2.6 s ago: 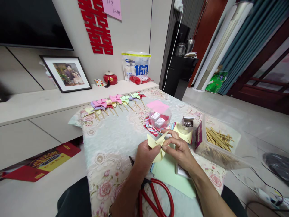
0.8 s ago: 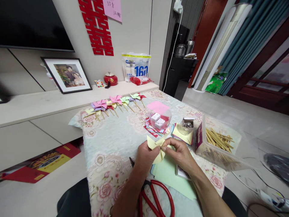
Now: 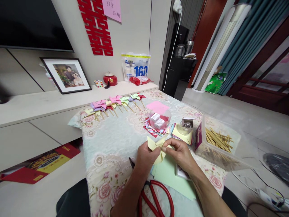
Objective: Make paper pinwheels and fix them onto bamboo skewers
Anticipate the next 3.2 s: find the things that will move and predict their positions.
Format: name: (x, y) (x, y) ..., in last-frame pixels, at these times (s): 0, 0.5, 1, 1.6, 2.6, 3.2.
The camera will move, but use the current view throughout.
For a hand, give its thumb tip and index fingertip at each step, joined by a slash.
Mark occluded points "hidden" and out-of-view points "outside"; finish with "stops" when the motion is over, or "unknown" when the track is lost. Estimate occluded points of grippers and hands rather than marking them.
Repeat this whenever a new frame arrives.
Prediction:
right hand: (163, 147)/(163, 149) (163, 148)/(164, 150) (163, 148)/(164, 149) (163, 148)/(164, 150) (163, 146)/(165, 147) (163, 148)/(164, 129)

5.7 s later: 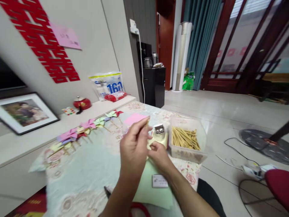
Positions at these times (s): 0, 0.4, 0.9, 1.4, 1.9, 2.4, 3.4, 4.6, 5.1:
yellow paper pinwheel: (156, 142) (146, 149) (130, 176) (134, 176) (134, 175) (133, 176) (134, 175) stops
bamboo skewer: (148, 122) (127, 172) (131, 161) (133, 163) (134, 162) (133, 162) (138, 162) (138, 163) (136, 164)
left hand: (149, 127)/(150, 118) (129, 156)/(130, 150) (131, 161)/(135, 154) (133, 165)/(136, 161) (133, 166)/(137, 162) (133, 164)/(136, 160) (135, 170)/(136, 163) (135, 170)/(138, 164) (128, 172)/(135, 166)
right hand: (144, 145)/(143, 143) (148, 148)/(148, 143) (135, 171)/(131, 173) (141, 171)/(130, 172) (141, 171)/(130, 171) (140, 170)/(130, 173) (141, 171)/(131, 171) stops

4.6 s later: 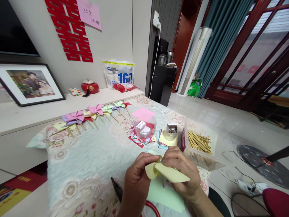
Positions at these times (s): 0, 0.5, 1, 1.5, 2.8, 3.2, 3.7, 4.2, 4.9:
yellow paper pinwheel: (163, 171) (163, 171) (163, 172) (164, 171) (162, 169) (158, 165) (155, 165) (148, 157) (149, 159)
left hand: (155, 166)/(159, 160) (150, 167)/(160, 163) (149, 167)/(160, 163) (146, 177)/(159, 165) (148, 170)/(159, 164) (158, 174)/(158, 169) (156, 168)/(155, 166) (151, 157)/(149, 163) (154, 158)/(151, 164)
right hand: (169, 169)/(162, 167) (169, 170)/(162, 168) (169, 174)/(160, 166) (170, 175)/(160, 164) (167, 166)/(161, 165) (165, 161)/(161, 161) (160, 163)/(156, 158) (161, 156)/(158, 144) (162, 154)/(155, 152)

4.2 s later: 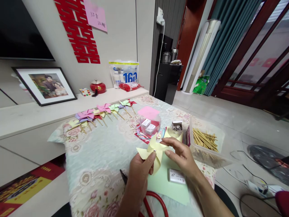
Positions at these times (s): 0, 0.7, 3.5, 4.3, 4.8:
yellow paper pinwheel: (154, 151) (155, 154) (141, 144) (145, 141) (147, 134)
bamboo skewer: hidden hidden (148, 161) (153, 160) (158, 147)
left hand: (157, 152)/(154, 157) (159, 153)/(157, 158) (144, 147)/(146, 150) (145, 150)/(144, 150) (141, 151)/(142, 147)
right hand: (166, 151)/(163, 140) (167, 149)/(160, 147) (149, 175)/(153, 175) (152, 172)/(157, 173) (161, 153)/(164, 159)

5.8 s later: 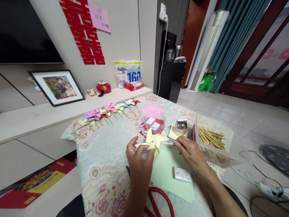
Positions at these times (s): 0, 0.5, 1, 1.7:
yellow paper pinwheel: (153, 143) (151, 143) (153, 132) (135, 133)
bamboo skewer: (168, 143) (166, 144) (169, 139) (147, 150)
left hand: (150, 149)/(149, 149) (150, 149)/(149, 149) (149, 147)/(145, 144) (153, 145)/(155, 150)
right hand: (175, 141)/(178, 150) (174, 142)/(177, 151) (175, 139)/(175, 146) (155, 153)/(157, 161)

